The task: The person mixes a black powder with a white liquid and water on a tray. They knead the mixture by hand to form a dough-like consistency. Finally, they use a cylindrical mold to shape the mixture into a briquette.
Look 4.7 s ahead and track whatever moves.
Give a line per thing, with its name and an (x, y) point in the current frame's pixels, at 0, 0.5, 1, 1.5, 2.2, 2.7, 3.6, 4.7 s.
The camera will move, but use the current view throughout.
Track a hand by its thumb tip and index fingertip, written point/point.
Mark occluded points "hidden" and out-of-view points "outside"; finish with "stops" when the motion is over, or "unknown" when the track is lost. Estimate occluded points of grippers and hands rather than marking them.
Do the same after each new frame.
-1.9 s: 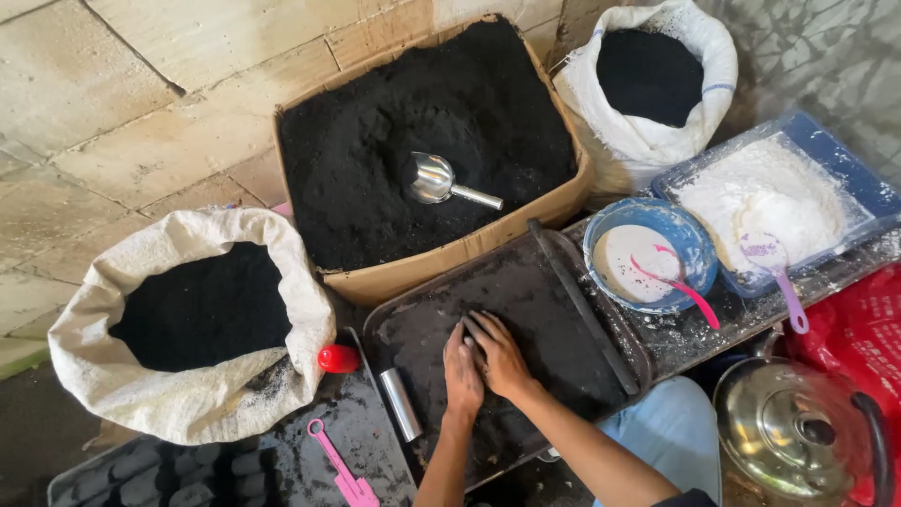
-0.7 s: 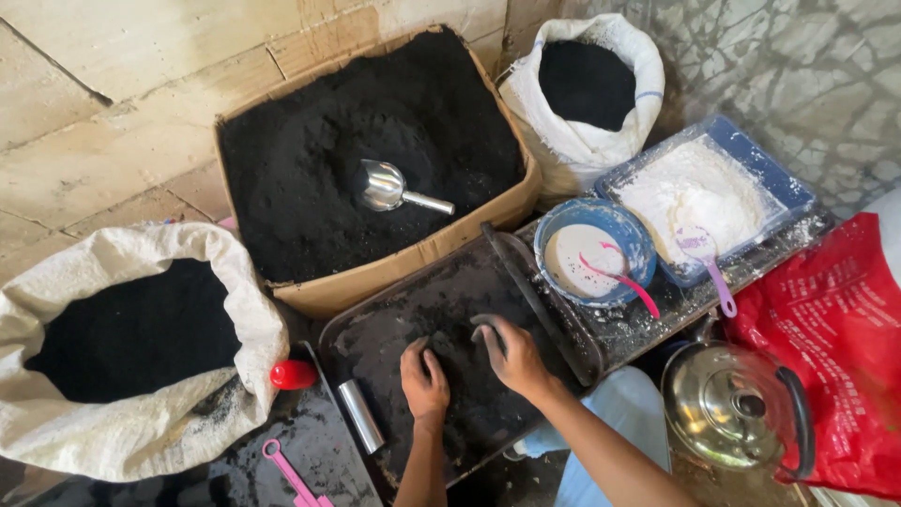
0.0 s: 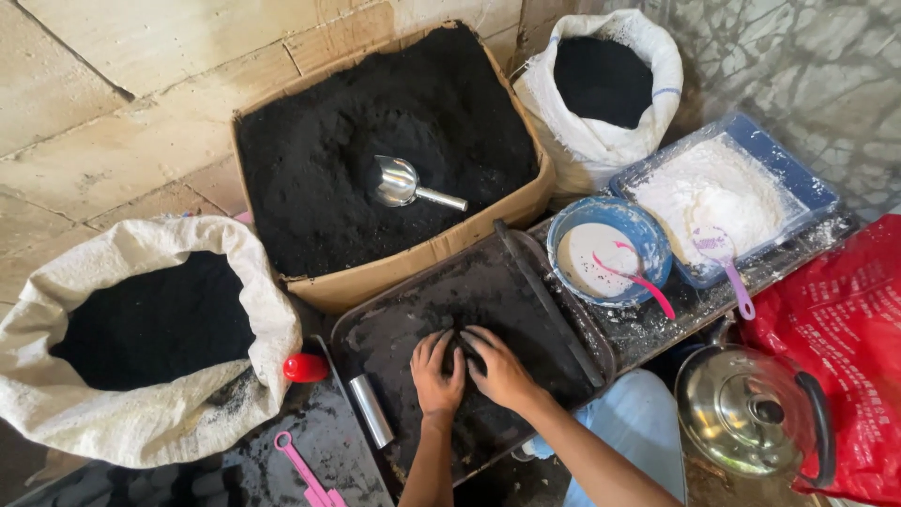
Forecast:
pink plastic spoon: (635, 277) (635, 277) (635, 277) (635, 277) (631, 267) (629, 262) (638, 251) (630, 251)
lump of black powder mixture: (458, 348) (461, 346) (467, 344) (475, 354) (476, 342) stops
left hand: (457, 348)/(452, 332) (448, 347)/(451, 341) (441, 346)/(446, 336) (438, 350)/(441, 338) (440, 349)/(444, 338) (439, 348)/(442, 336) (551, 264)/(547, 265) (557, 267)/(547, 268)
right hand: (470, 360)/(460, 338) (472, 350)/(469, 337) (473, 369)/(470, 345) (527, 316)/(529, 303) (635, 264)/(644, 287) (632, 270)/(644, 264) (640, 249)/(654, 260) (638, 259)/(643, 268)

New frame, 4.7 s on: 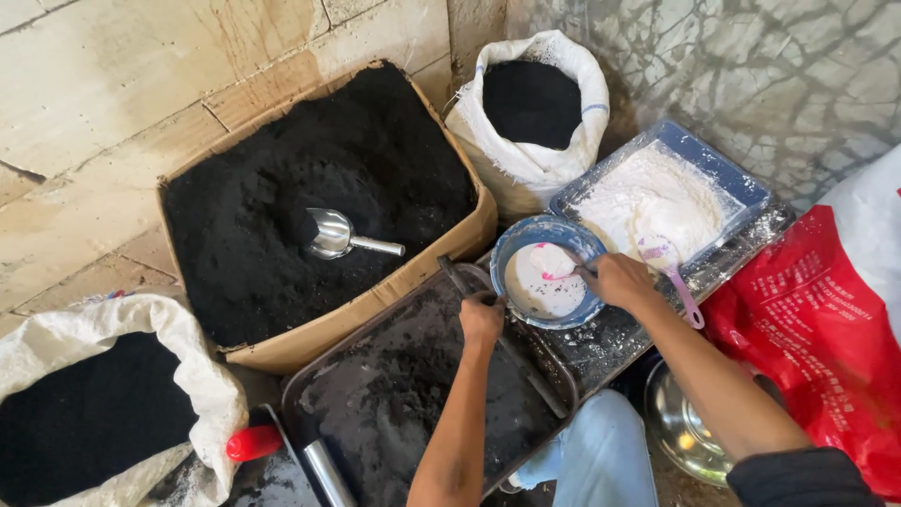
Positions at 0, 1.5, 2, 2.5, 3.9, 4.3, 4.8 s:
pink plastic spoon: (574, 270) (578, 272) (560, 279) (547, 282) (596, 262) (567, 273) (423, 401)
left hand: (505, 296)/(497, 296) (507, 297)/(500, 296) (507, 295)/(500, 294) (506, 295)/(499, 295) (390, 405)/(394, 392) (363, 443)/(373, 423) (346, 487)/(346, 466)
right hand: (582, 278)/(589, 285) (589, 276)/(599, 288) (570, 284)/(576, 285) (556, 287)/(564, 302) (608, 258)/(644, 288) (582, 273)/(581, 282) (440, 400)/(447, 386)

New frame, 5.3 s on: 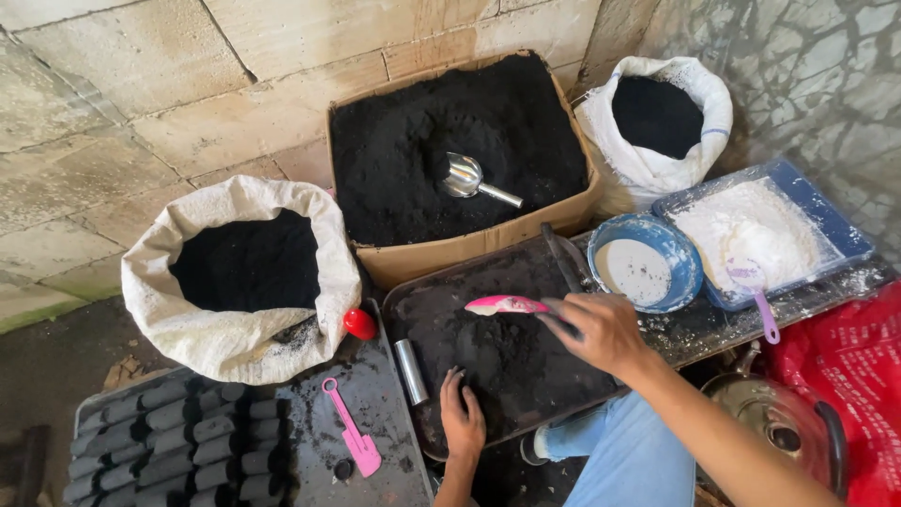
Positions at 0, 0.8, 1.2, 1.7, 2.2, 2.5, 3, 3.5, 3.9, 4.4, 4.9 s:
pink plastic spoon: (528, 306) (538, 304) (532, 313) (530, 315) (549, 296) (546, 300) (542, 305) (539, 319) (554, 326) (677, 290) (659, 290)
left hand: (464, 387)/(463, 371) (460, 389)/(456, 371) (460, 388)/(456, 370) (460, 389)/(457, 370) (460, 389)/(457, 371) (462, 389)/(457, 371) (457, 388)/(456, 372) (489, 339)/(498, 333) (475, 323)/(482, 323) (492, 350)/(488, 336) (492, 366)/(463, 340)
right hand: (540, 316)/(543, 303) (553, 315)/(557, 306) (542, 325)/(546, 315) (544, 326)/(551, 316) (565, 305)/(570, 293) (563, 308)/(567, 297) (555, 316)/(557, 307) (548, 321)/(556, 322) (568, 334)/(578, 350) (677, 298)/(682, 298) (680, 362)/(686, 350)

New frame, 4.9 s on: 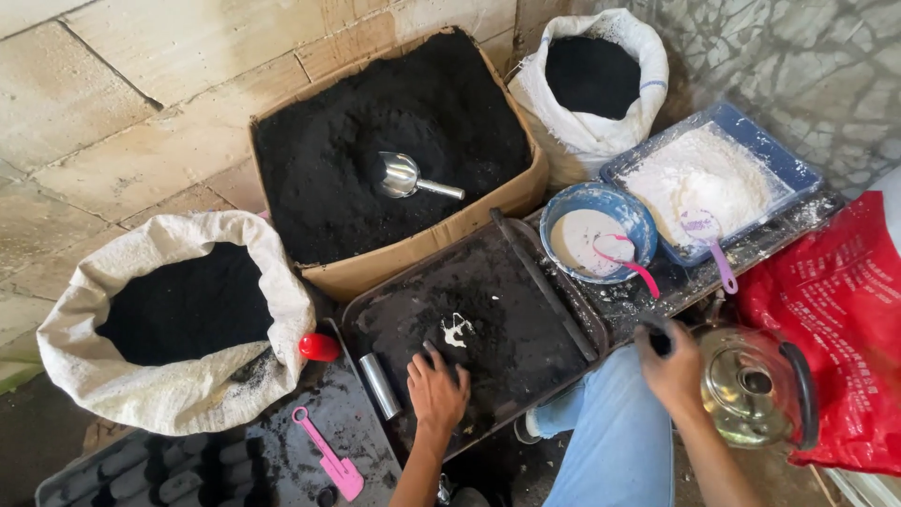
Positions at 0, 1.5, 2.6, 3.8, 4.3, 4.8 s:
steel kettle with black handle: (741, 386) (763, 399) (583, 363) (551, 370) (573, 361) hidden
left hand: (459, 365)/(426, 343) (434, 360)/(433, 365) (426, 366)/(426, 359) (425, 361)/(424, 359) (427, 365)/(424, 356) (418, 367)/(415, 357)
right hand: (638, 333)/(643, 318) (809, 385)/(829, 396) (548, 308)/(597, 322) (455, 321)/(498, 301) (544, 303)/(587, 319) unknown

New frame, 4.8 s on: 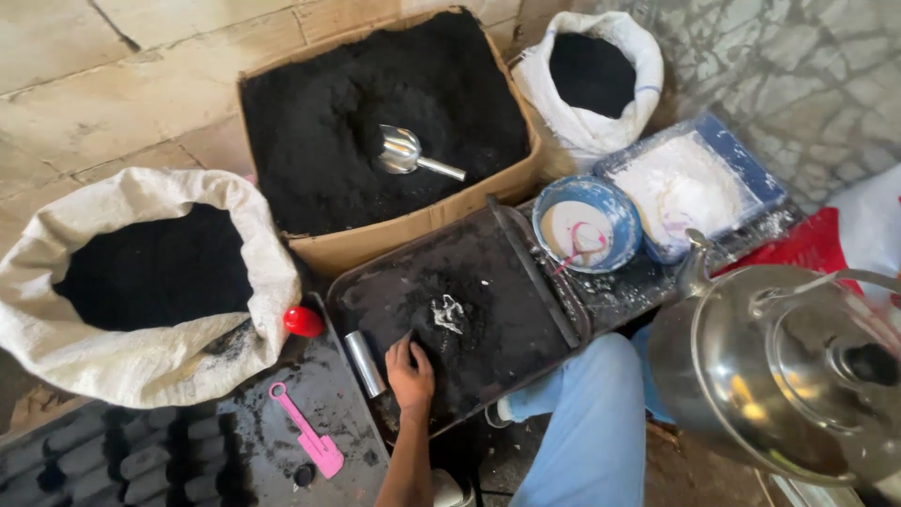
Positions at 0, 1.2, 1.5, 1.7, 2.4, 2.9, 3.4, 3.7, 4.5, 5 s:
lump of black powder mixture: (450, 321) (450, 321) (450, 321) (450, 321) (451, 325) (446, 318) (435, 309) (432, 313) (443, 294) (450, 300)
left hand: (412, 346)/(409, 335) (442, 348)/(423, 327) (436, 342)/(416, 320) (431, 328)/(416, 304) (429, 316)/(439, 299) (423, 316)/(433, 297) (406, 320)/(414, 301) (396, 316)/(408, 301) (434, 307)/(429, 288) (428, 299)/(417, 279)

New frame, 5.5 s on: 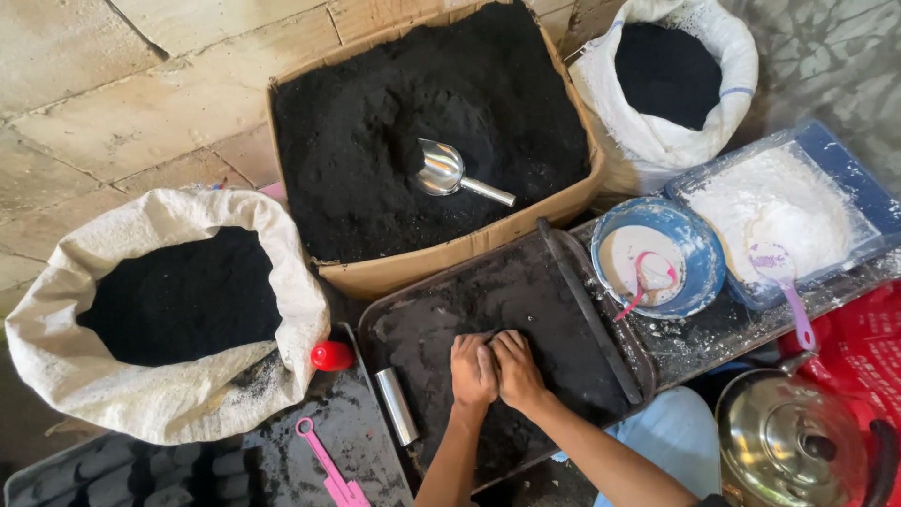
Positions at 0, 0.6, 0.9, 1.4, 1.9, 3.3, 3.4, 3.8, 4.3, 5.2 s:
lump of black powder mixture: (490, 355) (491, 357) (484, 385) (469, 350) (487, 365) (477, 337) (475, 335) (474, 329) (486, 323) (476, 335)
left hand: (479, 346)/(497, 344) (454, 346)/(474, 340) (465, 395)/(459, 355) (454, 386)/(448, 358) (537, 433)/(468, 358) (473, 345)/(462, 314) (475, 341)/(467, 315) (459, 326)/(470, 319) (472, 322)/(479, 304) (472, 341)/(467, 346)
right hand: (486, 354)/(487, 352) (504, 330)/(505, 322) (468, 409)/(471, 348) (465, 334)/(472, 333) (494, 404)/(494, 338) (471, 353)/(468, 315) (472, 348)/(469, 325) (470, 325)/(476, 329) (484, 308)/(476, 295) (472, 329)/(479, 332)

